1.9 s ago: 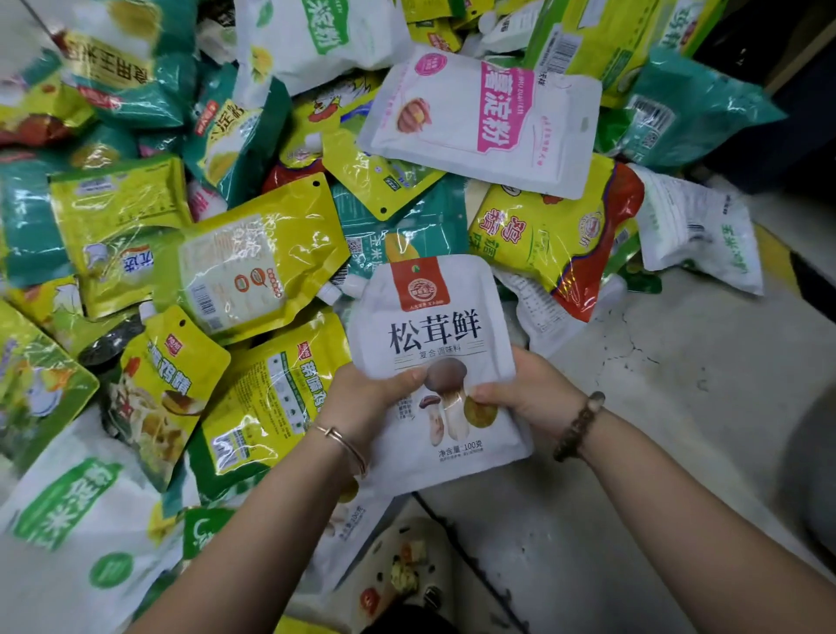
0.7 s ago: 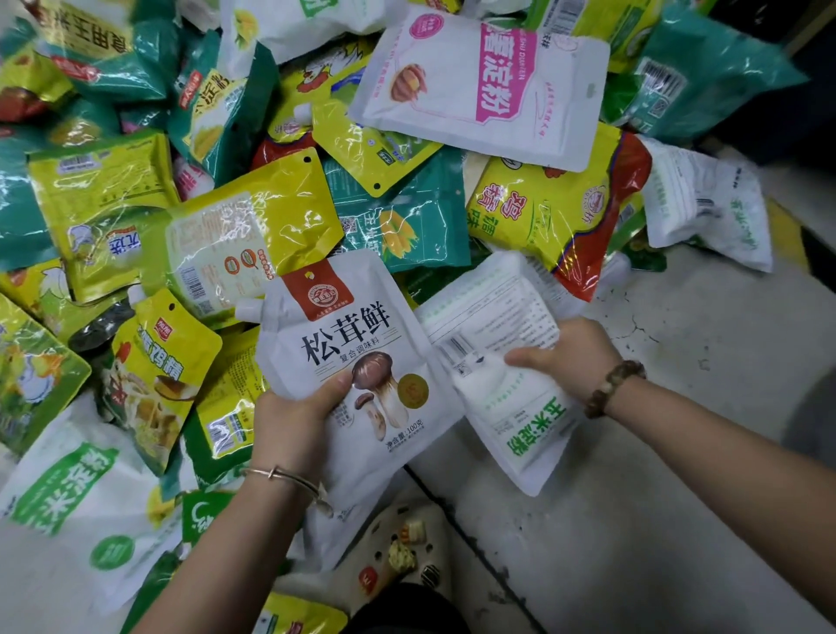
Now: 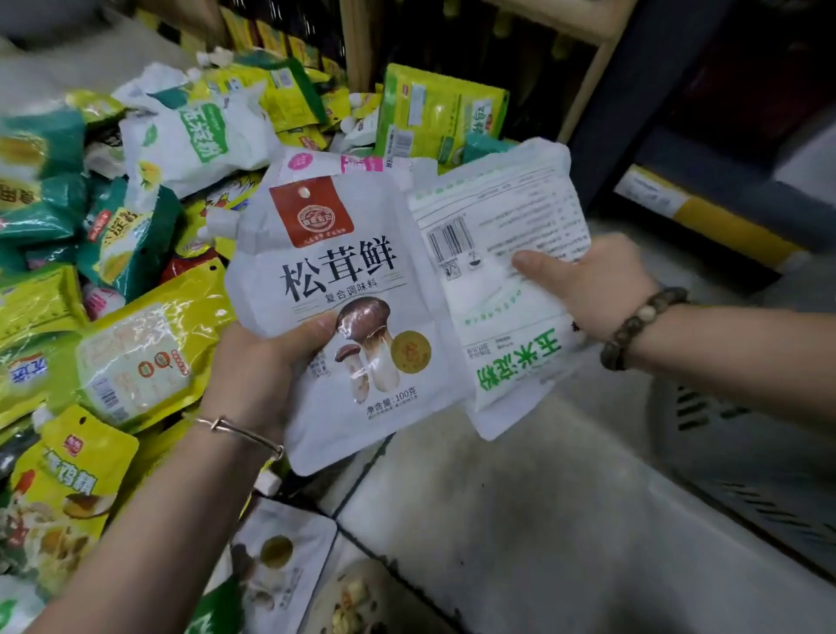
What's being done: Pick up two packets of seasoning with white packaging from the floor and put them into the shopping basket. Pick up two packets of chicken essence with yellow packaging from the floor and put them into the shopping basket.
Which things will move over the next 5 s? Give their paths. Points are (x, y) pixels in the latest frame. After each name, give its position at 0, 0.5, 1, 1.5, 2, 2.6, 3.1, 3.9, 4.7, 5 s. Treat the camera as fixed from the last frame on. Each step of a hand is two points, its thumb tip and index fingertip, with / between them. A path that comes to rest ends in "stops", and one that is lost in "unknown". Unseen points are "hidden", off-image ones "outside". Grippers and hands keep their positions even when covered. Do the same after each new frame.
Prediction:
white mushroom seasoning pouch: (350, 314) (613, 66) outside outside outside outside outside outside hidden hidden
white and green corn starch packet: (503, 281) outside hidden outside outside outside outside outside hidden hidden
left hand: (341, 320)/(325, 289) (576, 69)/outside outside outside outside outside outside outside (425, 252)/(417, 211) (410, 290)/(406, 262)
right hand: (513, 245)/(521, 251) outside outside outside outside outside outside outside (455, 245)/(472, 229) (430, 229)/(466, 272)

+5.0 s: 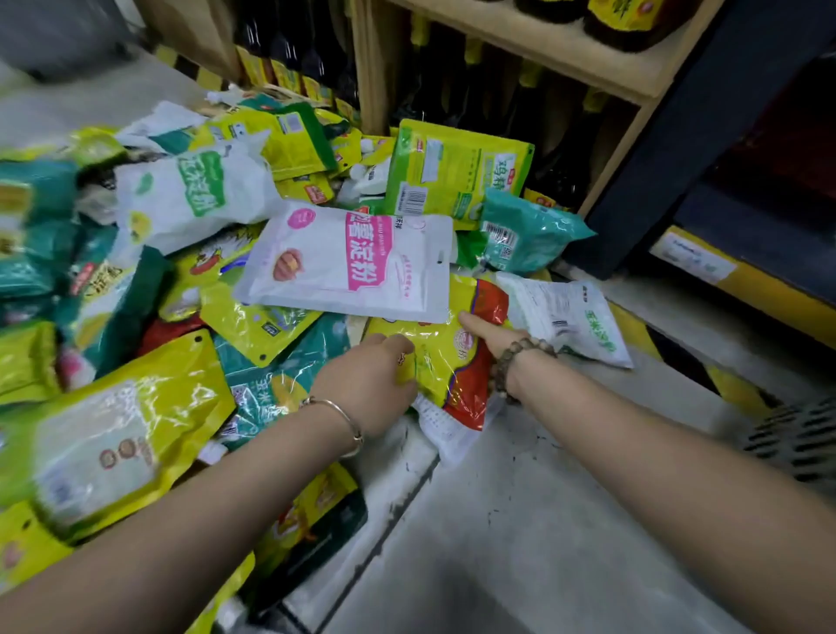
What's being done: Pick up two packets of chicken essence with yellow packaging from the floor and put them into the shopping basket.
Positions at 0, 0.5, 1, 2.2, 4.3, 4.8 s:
yellow and red chicken essence bag: (441, 346) (449, 379) (466, 469) (441, 489) hidden hidden
yellow and green chicken essence packet: hidden hidden (457, 337) (487, 365) hidden outside
left hand: (416, 374)/(413, 337) (390, 380)/(385, 409) (445, 431)/(420, 431) (417, 457)/(400, 439) unknown
right hand: (442, 302)/(481, 339) (468, 359)/(475, 374) (490, 486)/(479, 461) (490, 357)/(517, 350) unknown

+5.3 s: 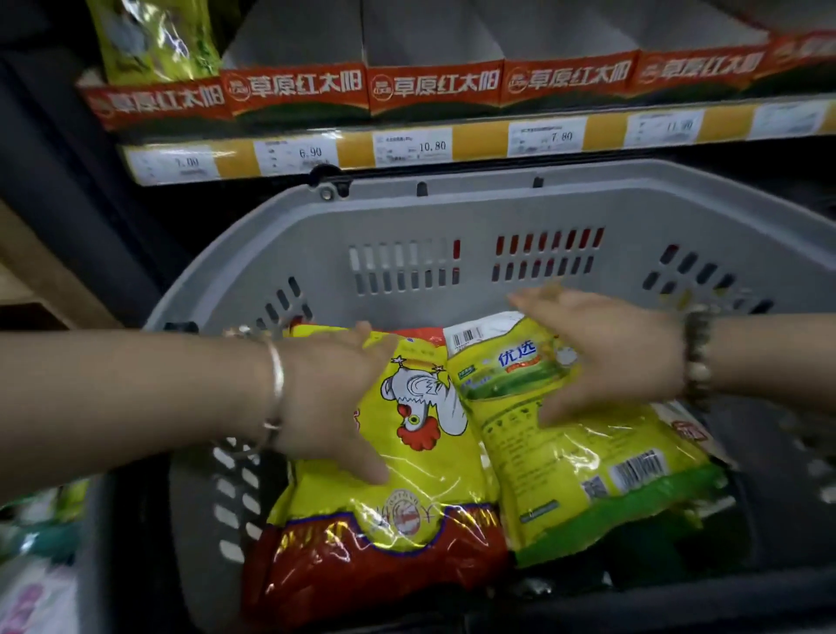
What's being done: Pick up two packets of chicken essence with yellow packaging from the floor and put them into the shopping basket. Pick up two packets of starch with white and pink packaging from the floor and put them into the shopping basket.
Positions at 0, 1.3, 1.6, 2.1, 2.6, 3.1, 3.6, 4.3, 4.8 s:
yellow and green chicken essence packet: (575, 438) (522, 411) stops
left hand: (387, 488)/(400, 331) (282, 306)/(292, 221) outside outside outside outside outside outside outside
right hand: (526, 419)/(500, 282) (352, 359)/(343, 222) (13, 386)/outside outside/(27, 494) outside/(140, 588) outside outside outside outside

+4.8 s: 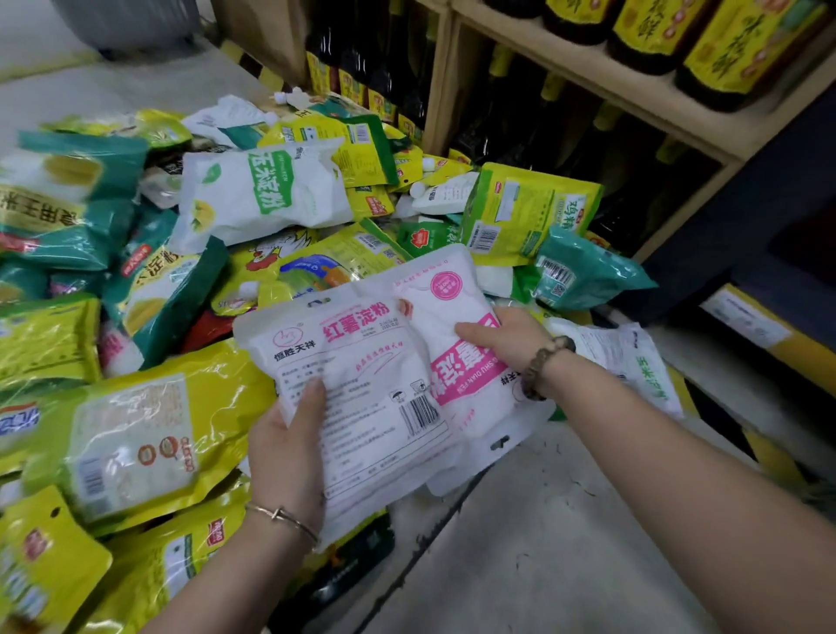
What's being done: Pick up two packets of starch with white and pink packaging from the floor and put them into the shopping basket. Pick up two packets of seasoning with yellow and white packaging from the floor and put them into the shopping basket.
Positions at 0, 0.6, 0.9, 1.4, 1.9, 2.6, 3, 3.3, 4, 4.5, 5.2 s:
white and pink starch packet: (353, 399) (526, 303) outside hidden outside outside outside outside outside stops
white and pink starch packet: (457, 359) outside hidden hidden hidden outside outside outside hidden hidden hidden
left hand: (318, 378)/(329, 370) (474, 264)/(506, 269) (815, 254)/outside unknown
right hand: (453, 329)/(460, 335) outside outside unknown

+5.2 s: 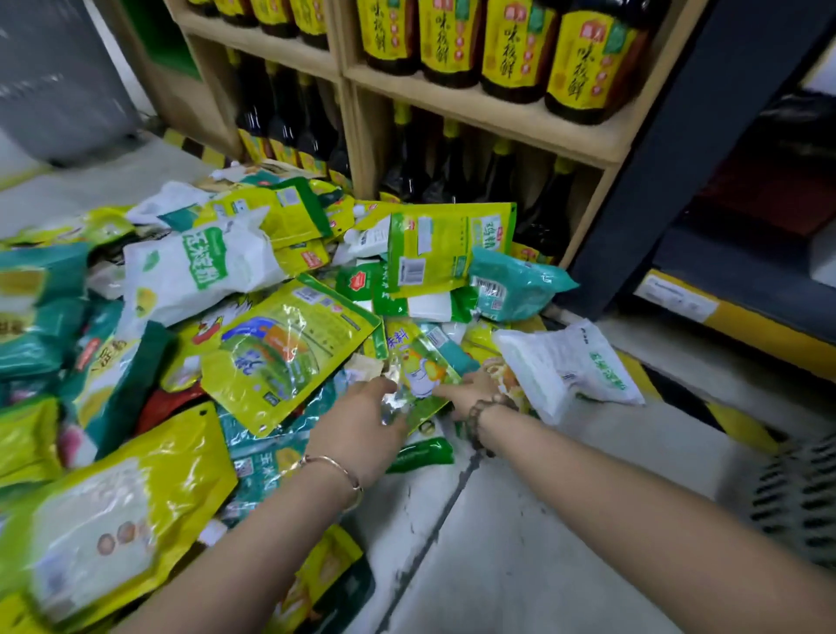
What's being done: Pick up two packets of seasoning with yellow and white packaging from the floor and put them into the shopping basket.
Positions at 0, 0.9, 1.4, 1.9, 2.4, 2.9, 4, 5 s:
yellow and green spouted pouch with cartoon chicken: (418, 373) (452, 455) (444, 447) (447, 434) (456, 427) (461, 359) hidden outside
white and green corn starch packet: (568, 366) (568, 366) (564, 367) (557, 381) (577, 414) (654, 363) outside outside
left hand: (408, 403)/(398, 377) (446, 460)/(453, 471) (431, 458)/(428, 464) (427, 445)/(427, 449) (433, 403)/(424, 412) (429, 308)/(413, 331) outside outside
right hand: (426, 387)/(449, 388) (489, 498)/(494, 465) (589, 378)/(568, 397) (558, 384)/(557, 393) (608, 390)/(597, 402) (725, 334)/(713, 375) outside outside

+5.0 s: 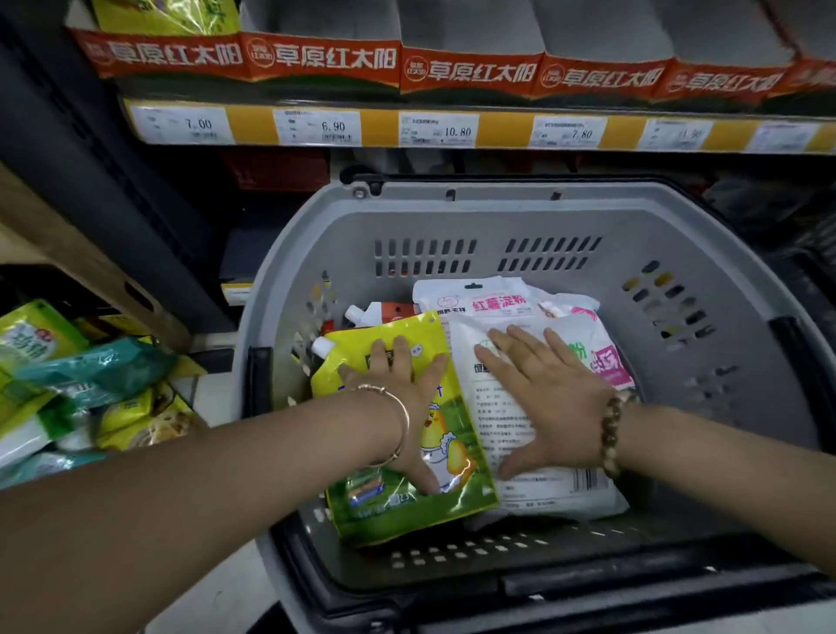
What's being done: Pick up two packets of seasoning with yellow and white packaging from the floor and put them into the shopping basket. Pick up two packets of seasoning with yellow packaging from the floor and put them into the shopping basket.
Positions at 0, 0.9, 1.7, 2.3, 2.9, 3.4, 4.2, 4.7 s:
yellow and green spouted pouch with cartoon chicken: (398, 425) (385, 443) (205, 503) hidden hidden hidden hidden hidden
white and green corn starch packet: (538, 418) (523, 444) (257, 537) hidden hidden hidden hidden hidden
left hand: (440, 483)/(443, 345) (438, 402)/(430, 331) outside outside outside outside outside outside
right hand: (492, 470)/(481, 331) (452, 426)/(455, 309) outside outside outside outside outside outside

